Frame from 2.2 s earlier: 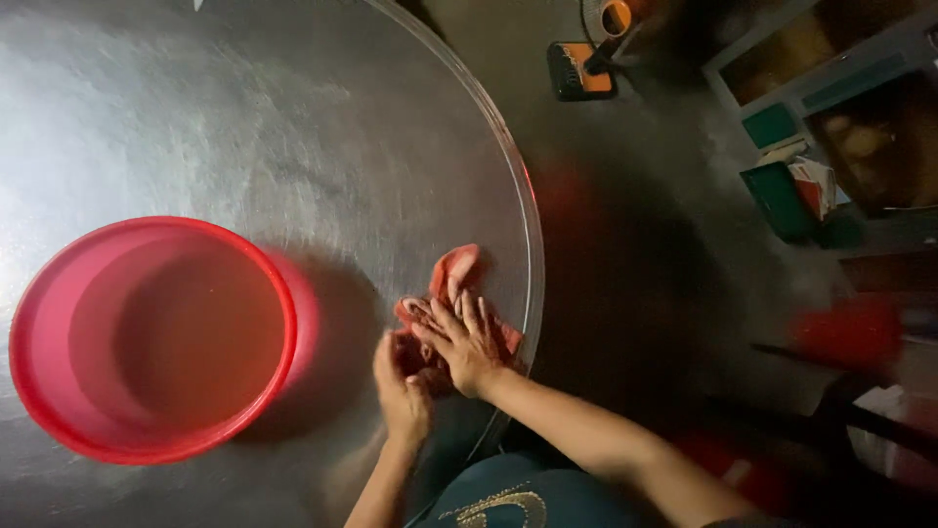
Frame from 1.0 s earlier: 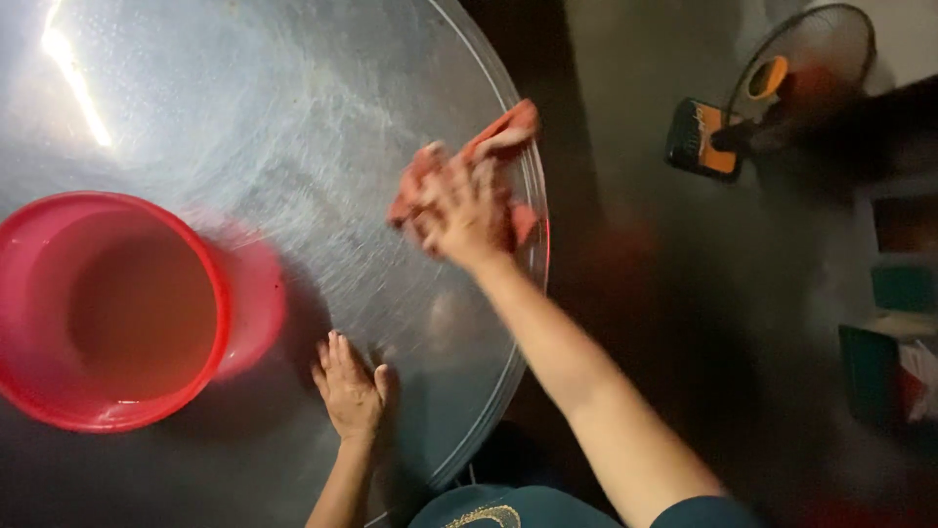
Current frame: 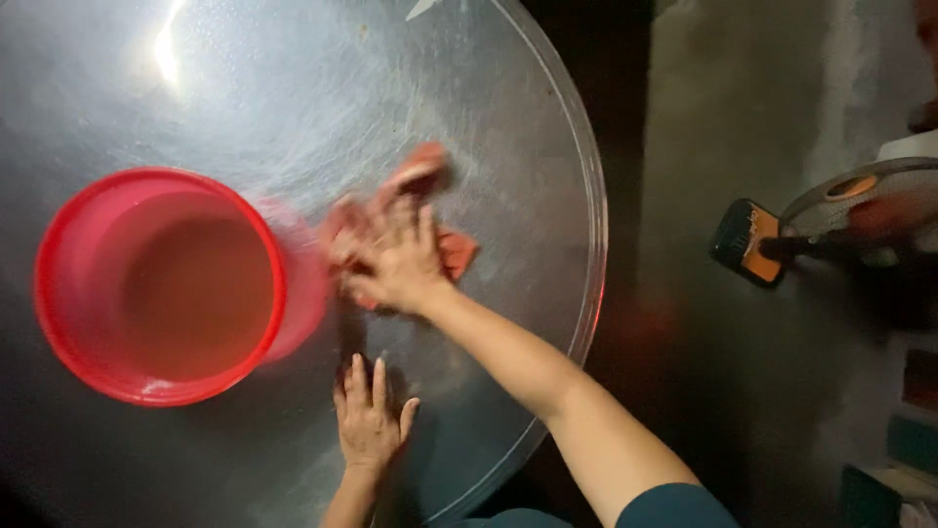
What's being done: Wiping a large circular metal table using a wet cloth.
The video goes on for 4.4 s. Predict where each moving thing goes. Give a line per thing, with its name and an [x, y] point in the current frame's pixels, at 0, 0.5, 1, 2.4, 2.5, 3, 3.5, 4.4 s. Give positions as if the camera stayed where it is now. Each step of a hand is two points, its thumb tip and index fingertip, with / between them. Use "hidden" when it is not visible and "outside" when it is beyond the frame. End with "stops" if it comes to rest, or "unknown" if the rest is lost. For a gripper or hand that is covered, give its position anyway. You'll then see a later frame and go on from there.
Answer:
orange and white striped cloth: [399, 232] [554, 111] [590, 269] [450, 449] [372, 491] outside outside outside
left hand: [415, 400]/[376, 360] [415, 393]/[383, 360] [419, 393]/[387, 357] [369, 494]/[373, 470] [365, 509]/[356, 462] outside/[331, 506] outside outside
right hand: [350, 286]/[340, 236] [540, 125]/[559, 87] [585, 275]/[610, 248] [478, 476]/[470, 425] outside/[372, 500] outside outside outside

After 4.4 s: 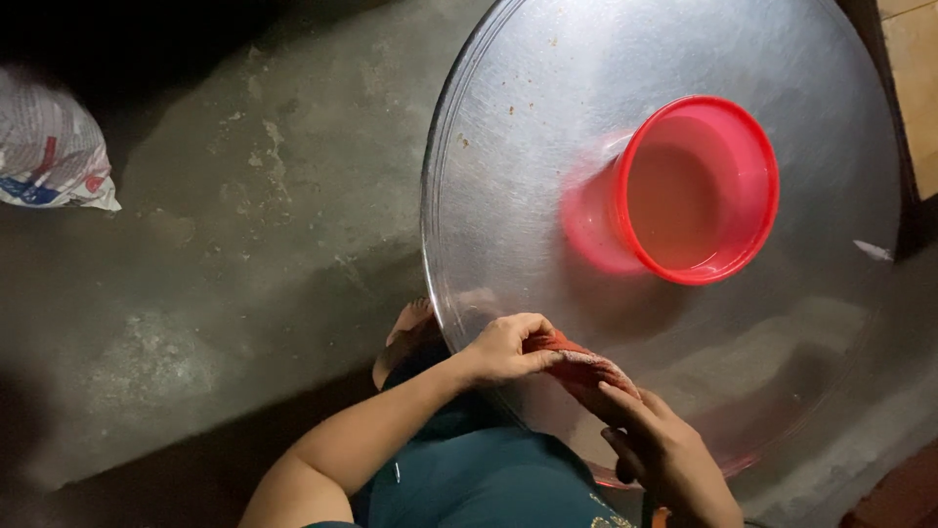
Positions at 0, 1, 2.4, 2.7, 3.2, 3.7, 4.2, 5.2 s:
orange and white striped cloth: [583, 370] [575, 366] [598, 390] [605, 393] [618, 403] [629, 408] [639, 388] [644, 376]
left hand: [558, 360]/[555, 341] [598, 442]/[597, 431] [560, 386]/[551, 364] [550, 386]/[542, 359] [538, 380]/[527, 350] [492, 331]/[508, 307] [481, 285]/[490, 271] [618, 370]/[649, 313]
right hand: [610, 437]/[607, 388] [583, 430]/[589, 393] [685, 448]/[692, 435] [707, 452]/[719, 446] [772, 484]/[781, 468] [801, 494]/[814, 487] [811, 458]/[809, 446] [700, 431]/[695, 405]

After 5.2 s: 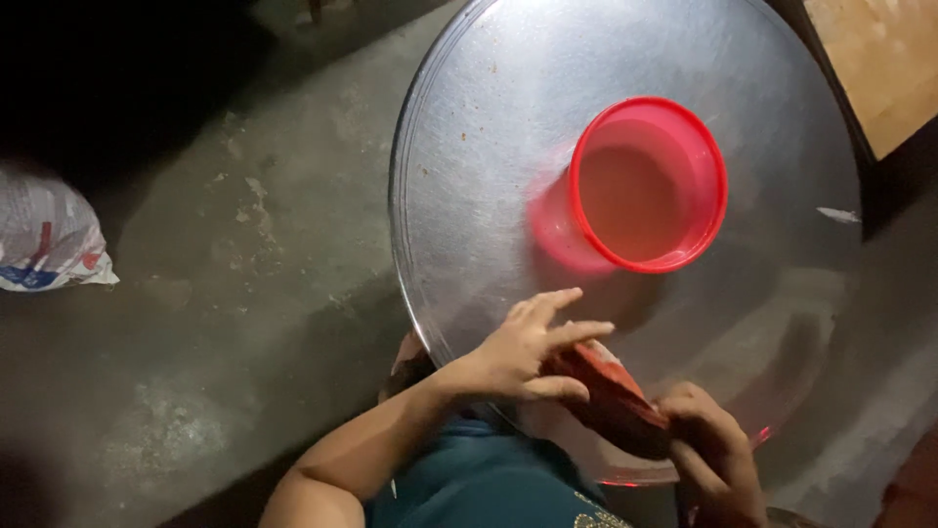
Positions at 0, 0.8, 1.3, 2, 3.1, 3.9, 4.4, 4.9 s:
orange and white striped cloth: [613, 393] [660, 388] [556, 301] [470, 277] [493, 197] [450, 123] [422, 161] [421, 264]
left hand: [583, 389]/[604, 331] [595, 376]/[607, 356] [508, 311]/[523, 289] [518, 317]/[510, 280] [529, 240]/[527, 204] [449, 143]/[441, 108] [422, 130]/[399, 118] [419, 246]/[391, 231]
right hand: [676, 443]/[668, 417] [748, 433]/[746, 404] [615, 383]/[611, 366] [570, 382]/[586, 345] [549, 389]/[586, 342] [547, 384]/[582, 336] stops

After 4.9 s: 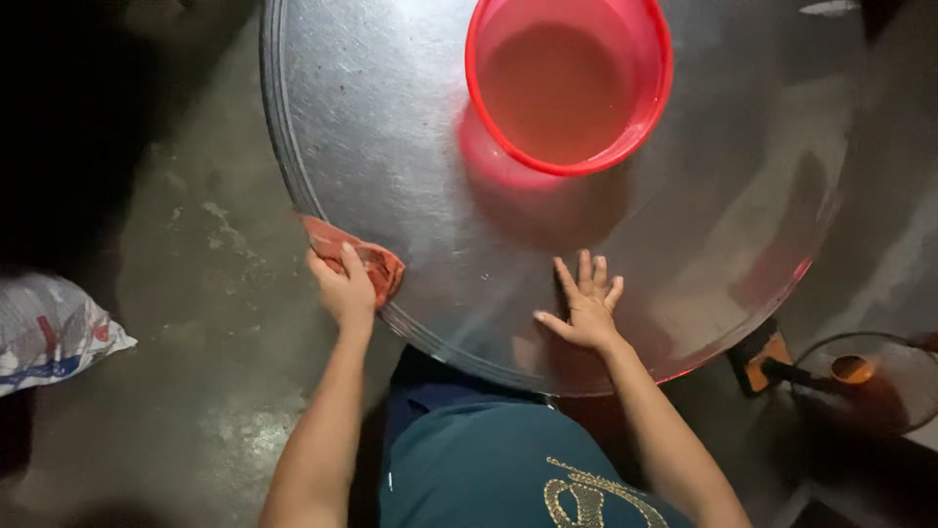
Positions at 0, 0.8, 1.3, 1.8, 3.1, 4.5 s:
orange and white striped cloth: [359, 261] [359, 271] [553, 323] [490, 310] [611, 326] [558, 253]
left hand: [346, 246]/[314, 242] [427, 280]/[416, 262] [587, 375]/[582, 339] [454, 345]/[417, 309] [478, 365]/[449, 309] [486, 378]/[450, 310]
right hand: [538, 320]/[559, 263] [630, 389]/[635, 369] [596, 369]/[618, 333] [467, 384]/[466, 347] [607, 370]/[616, 351] [519, 279]/[531, 250]

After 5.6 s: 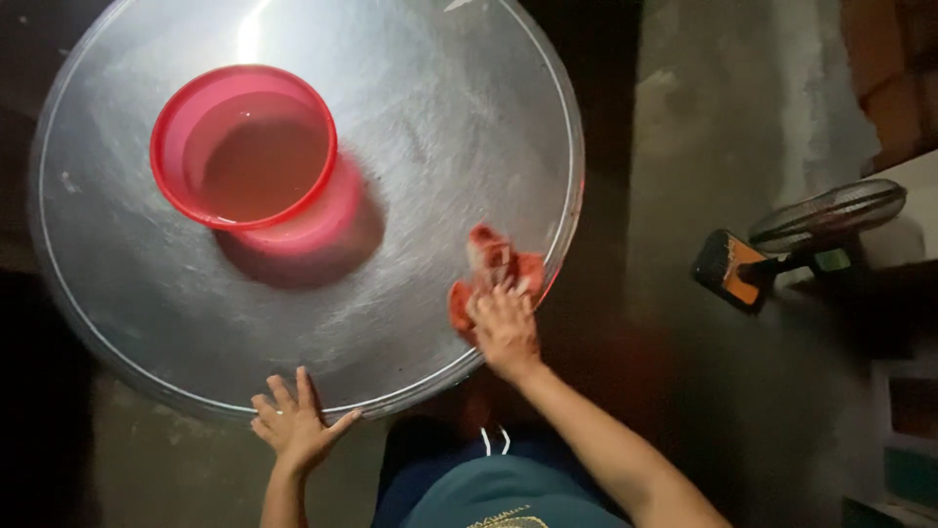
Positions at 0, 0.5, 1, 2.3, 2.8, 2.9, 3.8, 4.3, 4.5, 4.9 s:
orange and white striped cloth: [494, 282] [484, 305] [480, 302] [496, 162] [525, 171] [527, 171] [482, 74] [411, 154] [421, 68] [449, 98]
left hand: [358, 417]/[301, 369] [360, 415]/[303, 368] [360, 412]/[300, 368] [480, 295]/[452, 259] [505, 247]/[483, 216] [515, 222]/[492, 191] [496, 233]/[468, 214] stops
right hand: [480, 322]/[485, 295] [471, 352]/[474, 323] [472, 357]/[467, 323] [498, 198]/[502, 167] [521, 208]/[534, 194] [525, 204]/[537, 192] [492, 98]/[489, 69] [424, 185]/[412, 174] [417, 99]/[413, 88] [434, 143]/[427, 115]

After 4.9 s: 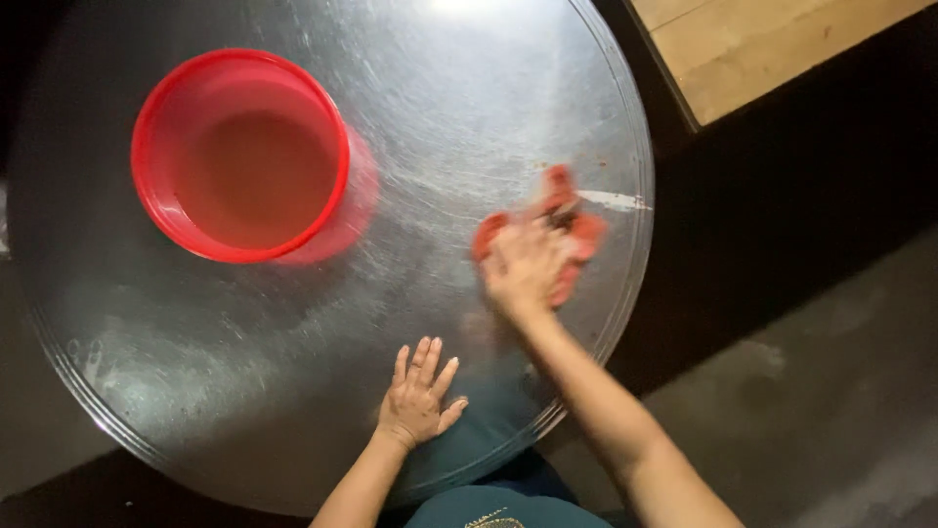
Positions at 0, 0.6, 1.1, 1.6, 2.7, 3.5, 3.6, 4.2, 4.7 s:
orange and white striped cloth: [542, 235] [548, 128] [692, 144] [678, 222] [616, 343] [525, 394] [483, 403] [248, 443] [169, 408]
left hand: [464, 402]/[454, 358] [462, 412]/[458, 366] [465, 399]/[463, 353] [466, 395]/[462, 351] [477, 383]/[473, 345] [255, 449]/[211, 440] [250, 455]/[211, 441] [291, 475]/[259, 451] [191, 415]/[167, 392]
right hand: [491, 260]/[507, 231] [510, 151]/[523, 126] [664, 158]/[698, 135] [661, 235]/[703, 217] [601, 349]/[642, 344] [492, 414]/[522, 390] [453, 432]/[475, 404] [288, 425]/[281, 413] [332, 368]/[341, 337]

